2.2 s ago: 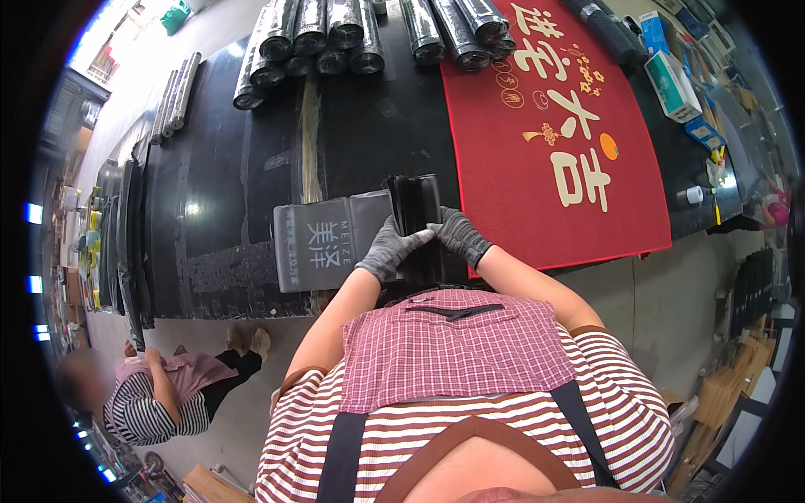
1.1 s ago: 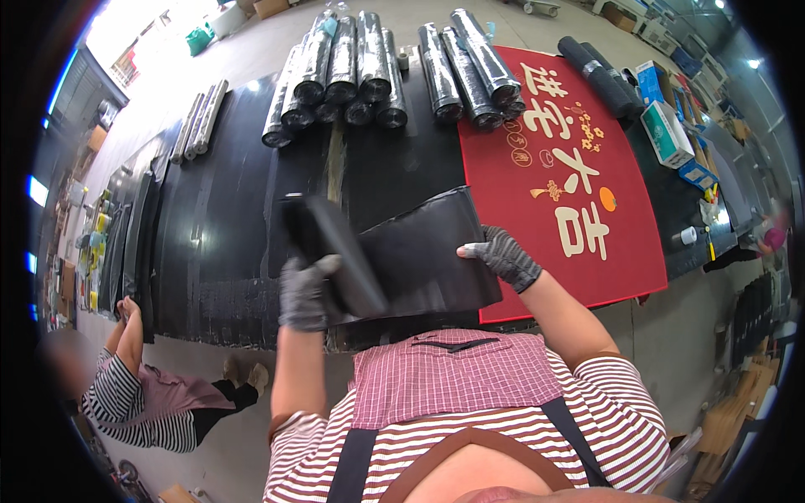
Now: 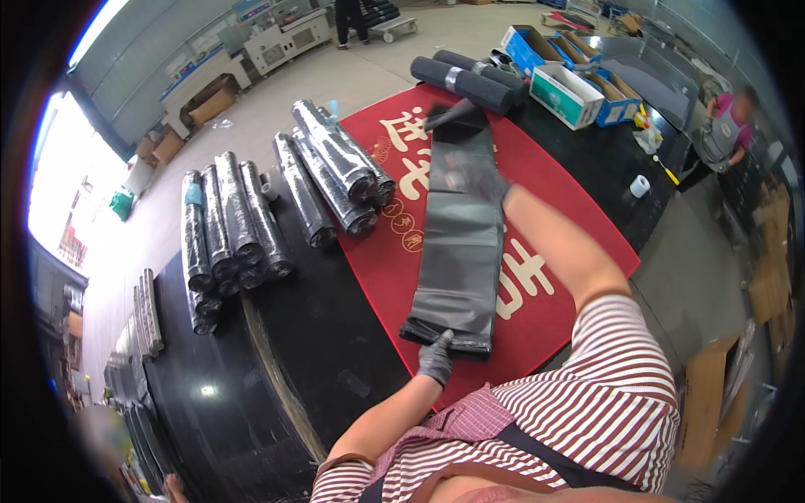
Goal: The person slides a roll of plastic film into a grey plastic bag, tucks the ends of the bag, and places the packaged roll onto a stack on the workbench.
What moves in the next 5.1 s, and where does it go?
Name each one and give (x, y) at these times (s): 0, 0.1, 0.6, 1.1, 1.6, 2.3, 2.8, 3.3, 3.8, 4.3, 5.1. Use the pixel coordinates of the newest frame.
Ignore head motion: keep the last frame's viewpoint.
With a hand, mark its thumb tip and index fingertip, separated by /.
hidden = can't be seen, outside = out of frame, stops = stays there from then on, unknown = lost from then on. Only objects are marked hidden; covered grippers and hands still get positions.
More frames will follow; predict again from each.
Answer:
stack of grey plastic bags: (458, 233) (473, 224) (475, 237) (491, 230) (484, 235) (480, 205) (488, 204) stops
black plastic-wrapped roll: (333, 148) (333, 148) (333, 148) (333, 148) (333, 148) (333, 148) (366, 167) (413, 219) (447, 310) (569, 261) (541, 365)
left hand: (449, 338)/(441, 332) (461, 336)/(455, 330) (492, 374)/(499, 376) (475, 349)/(470, 327) (495, 347)/(496, 321) (501, 351)/(502, 323) (501, 346)/(501, 317) (478, 321)/(472, 305) (443, 316)/(460, 304) (529, 327)/(524, 295) (500, 313)/(505, 313)
right hand: (447, 176)/(447, 166) (504, 233)/(507, 226) (509, 304)/(505, 295) (531, 305)/(533, 308) (494, 172)/(495, 178) (356, 145)/(372, 129) (399, 195)/(381, 210) (478, 248)/(453, 266) (495, 351)/(477, 353) (574, 287)/(563, 258) (563, 427)/(577, 386)

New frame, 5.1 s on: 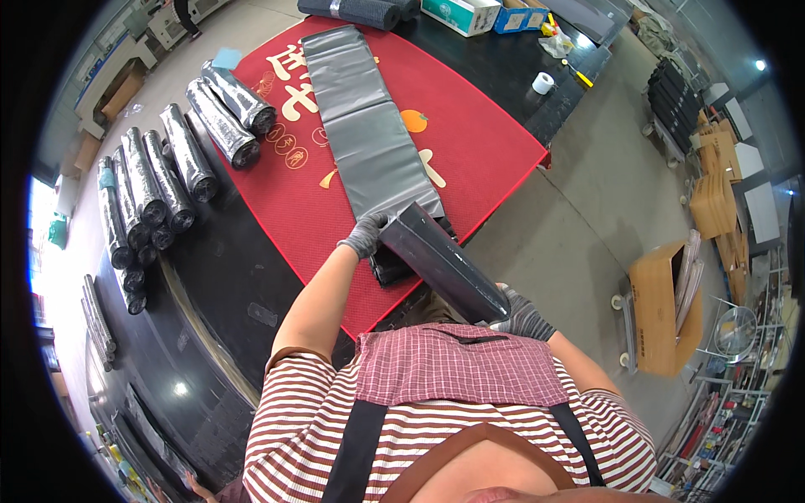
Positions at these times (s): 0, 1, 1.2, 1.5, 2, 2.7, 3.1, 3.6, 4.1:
grey plastic bag: (371, 138) (363, 135) (362, 134) (359, 132) (357, 136) (351, 145) (359, 130) (368, 104) (363, 120)
black plastic-wrapped roll: (443, 264) (462, 272) (470, 276) (467, 277) (457, 264) (466, 259) (459, 242) (408, 229) (401, 246)
left hand: (392, 219)/(398, 219) (401, 246)/(396, 245) (406, 255)/(398, 240) (415, 204)/(411, 190) (411, 253)/(406, 255) (444, 224)/(444, 216) (416, 245)/(411, 238) (362, 183)/(365, 180) (363, 222)/(369, 216)
right hand: (488, 331)/(495, 286) (506, 302)/(488, 308) (502, 303)/(488, 303) (492, 305)/(479, 293) (489, 291)/(474, 282) (481, 284)/(478, 273) (481, 261)/(473, 257) (388, 171)/(408, 161) (413, 189)/(409, 183)

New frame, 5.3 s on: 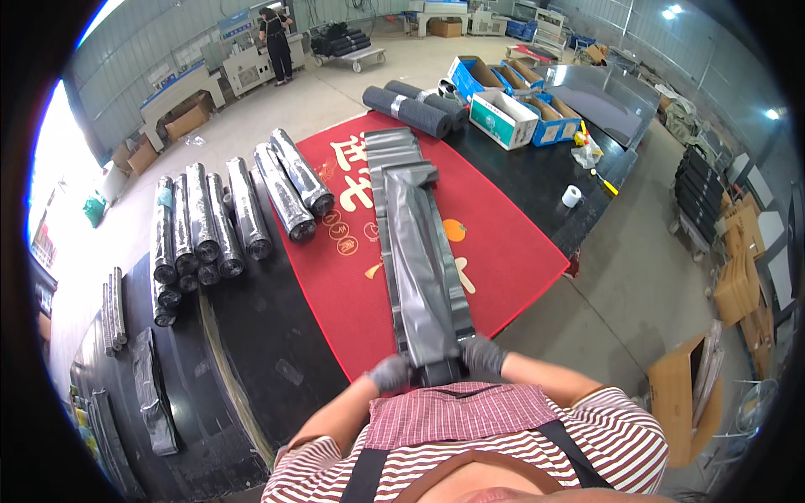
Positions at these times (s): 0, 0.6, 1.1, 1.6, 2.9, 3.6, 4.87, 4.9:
grey plastic bag: (419, 264) (423, 267) (457, 260) (448, 249) (453, 253) (436, 260) (418, 256) (416, 254)
left hand: (412, 371)/(415, 367) (426, 372)/(430, 372) (499, 361)/(490, 356) (497, 368)/(489, 366) (408, 183)/(409, 185) (453, 341)/(454, 334) (445, 375)/(443, 380) (446, 382)/(442, 388)
right hand: (458, 352)/(453, 348) (458, 348)/(451, 347) (503, 332)/(484, 342) unknown

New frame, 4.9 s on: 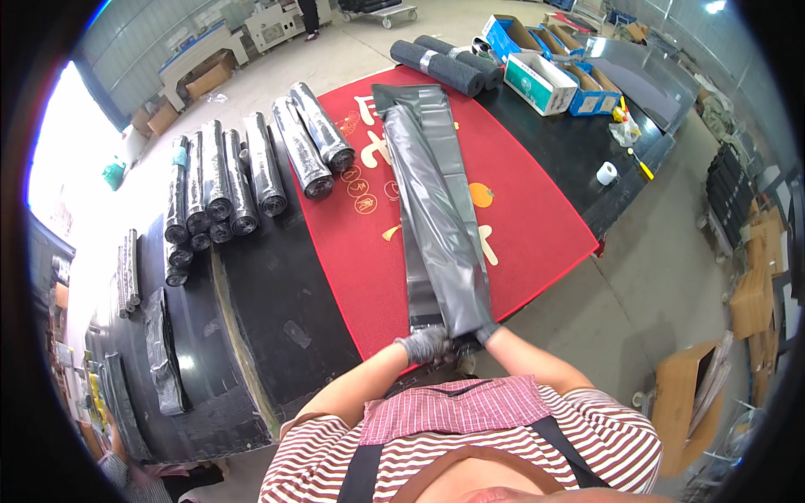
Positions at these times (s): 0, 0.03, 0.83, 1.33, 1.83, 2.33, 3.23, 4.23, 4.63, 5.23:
grey plastic bag: (438, 220) (436, 218) (457, 216) (462, 203) (469, 202) (464, 200) (467, 202) (455, 223) (438, 225) (428, 243)
left hand: (455, 350)/(453, 355) (456, 357)/(451, 363) (449, 205)/(445, 192) (442, 191)/(438, 196) (466, 184)/(455, 172) (438, 160)/(424, 163) (436, 162)/(434, 162) (472, 334)/(473, 340) (472, 338)/(473, 340) (411, 291)/(422, 299)
right hand: (463, 278)/(453, 277) (466, 288)/(455, 287) (514, 300)/(504, 301) (515, 308)/(506, 309) (518, 316)/(510, 316) (517, 313)/(509, 313) (514, 314)/(506, 314) (463, 315)/(462, 306) (456, 306)/(448, 305) (490, 360)/(485, 351)

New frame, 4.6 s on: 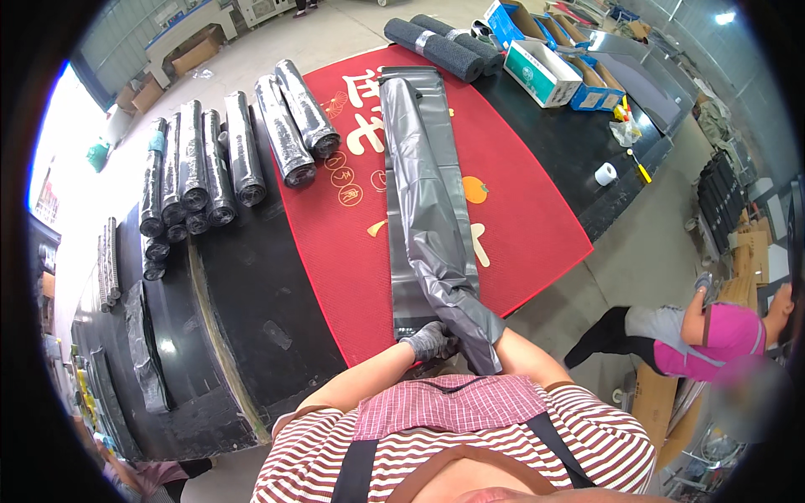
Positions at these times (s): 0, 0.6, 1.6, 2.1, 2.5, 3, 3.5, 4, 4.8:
grey plastic bag: (429, 220) (418, 241) (415, 231) (428, 229) (436, 248) (436, 268) (434, 288) (426, 288) (437, 272)
left hand: (460, 340)/(460, 342) (398, 289)/(409, 298) (411, 246)/(394, 245) (415, 255)/(403, 250) (421, 319)/(420, 316) (419, 354)/(416, 347) (406, 390)/(406, 385) (398, 395)/(398, 386) unknown
right hand: (444, 306)/(436, 304) (478, 365)/(473, 355) (428, 258)/(447, 241) (442, 251)/(444, 245) (472, 334)/(468, 335) (474, 365)/(476, 361) (470, 380)/(468, 376) (478, 387)/(476, 388) (493, 389)/(494, 388)

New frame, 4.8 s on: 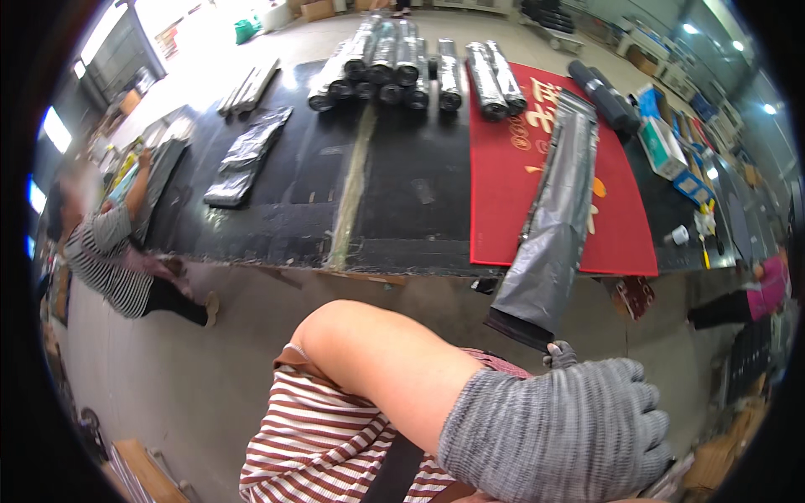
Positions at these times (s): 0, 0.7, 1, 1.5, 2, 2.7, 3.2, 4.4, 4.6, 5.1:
grey plastic bag: (557, 220) (556, 240) (557, 238) (559, 235) (551, 241) (554, 235) (575, 178) (568, 168) (564, 180) (564, 184)
left hand: (596, 492)/(638, 478) (481, 327)/(483, 319) (479, 329)/(485, 322) (490, 309)/(489, 314) (475, 309)/(470, 311) (509, 255)/(533, 248) (533, 208)/(532, 210) (535, 157)/(533, 154) (531, 171)/(530, 169) (538, 178)/(531, 160)
right hand: (548, 344)/(547, 345) (509, 328)/(509, 328) (488, 324)/(490, 316) (485, 325)/(492, 322) (531, 486)/(531, 488) (548, 319)/(540, 309) (602, 208)/(598, 212) (590, 184)/(599, 173) (584, 190)/(594, 181) (587, 197)/(596, 189)

